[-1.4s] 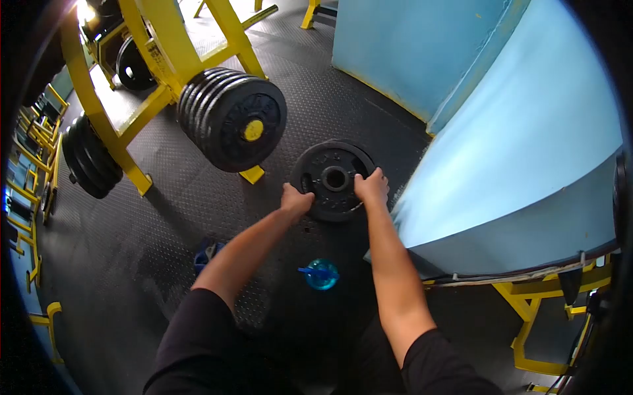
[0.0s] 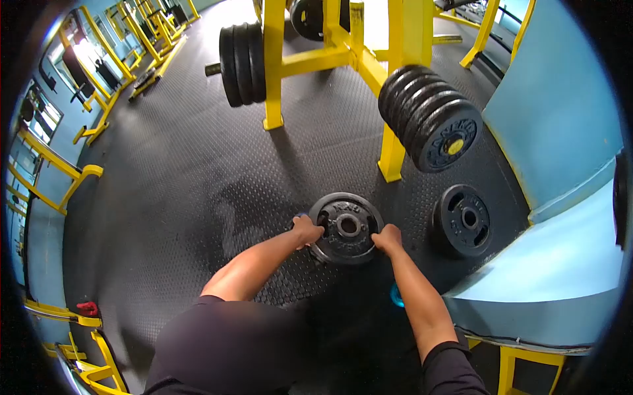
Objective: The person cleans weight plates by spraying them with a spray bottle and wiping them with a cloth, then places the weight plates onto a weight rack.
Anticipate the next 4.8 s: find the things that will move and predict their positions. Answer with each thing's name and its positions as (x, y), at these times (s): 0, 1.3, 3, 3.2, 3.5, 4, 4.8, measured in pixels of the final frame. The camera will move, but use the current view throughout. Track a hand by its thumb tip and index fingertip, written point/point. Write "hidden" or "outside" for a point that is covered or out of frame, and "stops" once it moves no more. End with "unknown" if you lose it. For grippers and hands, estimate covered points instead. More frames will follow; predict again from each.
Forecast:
black weight plate with grip slots: (347, 227) (358, 239) stops
blue spray bottle: (398, 295) (383, 287) (365, 314) (364, 314) (347, 301) (348, 296) (347, 293)
blue and grey cloth: (301, 219) (301, 219) (301, 219) (301, 219) (301, 219) (308, 221) (287, 233)
left hand: (324, 231)/(304, 224) (366, 285)/(376, 246) (302, 305)/(286, 274) (293, 302)/(278, 272) (282, 292)/(270, 265) (308, 228)/(282, 223) (274, 222)/(268, 222)
right hand: (374, 237)/(383, 238) (396, 282)/(402, 267) (359, 288)/(362, 288) (357, 289)/(361, 286) (341, 292)/(353, 277) (341, 302)/(349, 289) (332, 294)/(342, 280)

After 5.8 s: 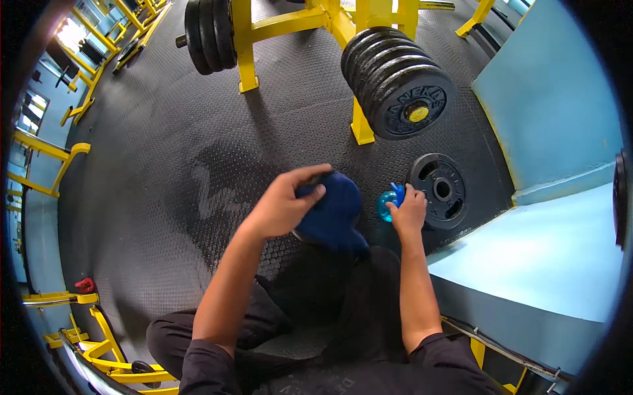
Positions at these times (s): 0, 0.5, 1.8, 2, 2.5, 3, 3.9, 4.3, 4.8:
blue and grey cloth: (331, 210) (338, 206) (312, 209) (319, 201) (329, 218) (310, 196) (324, 186) (331, 237) (290, 206)
right hand: (393, 202)/(407, 186) (351, 199)/(361, 192) (299, 211)/(306, 184) (311, 200)/(326, 177) (323, 222)/(348, 207) (280, 215)/(287, 185) (313, 182)/(331, 172) (328, 230)/(352, 236) (291, 198)/(293, 195)

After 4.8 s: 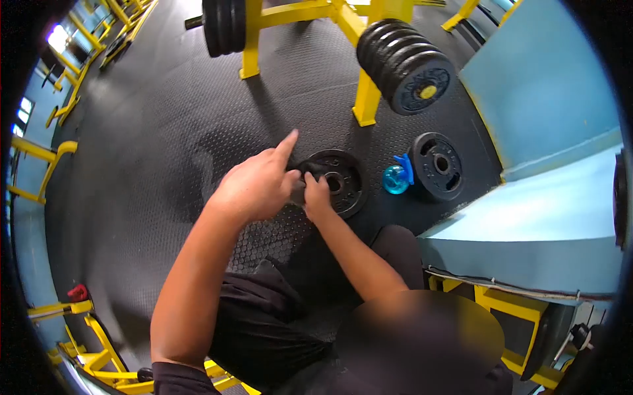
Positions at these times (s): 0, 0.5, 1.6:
black weight plate with grip slots: (334, 184) (332, 185) (347, 227)
blue and grey cloth: (305, 182) (414, 210) (406, 212)
left hand: (292, 175)/(287, 142) (308, 220)/(314, 198) (355, 246)/(329, 251)
right hand: (307, 172)/(305, 171) (431, 199)/(417, 187) (429, 197)/(412, 188)

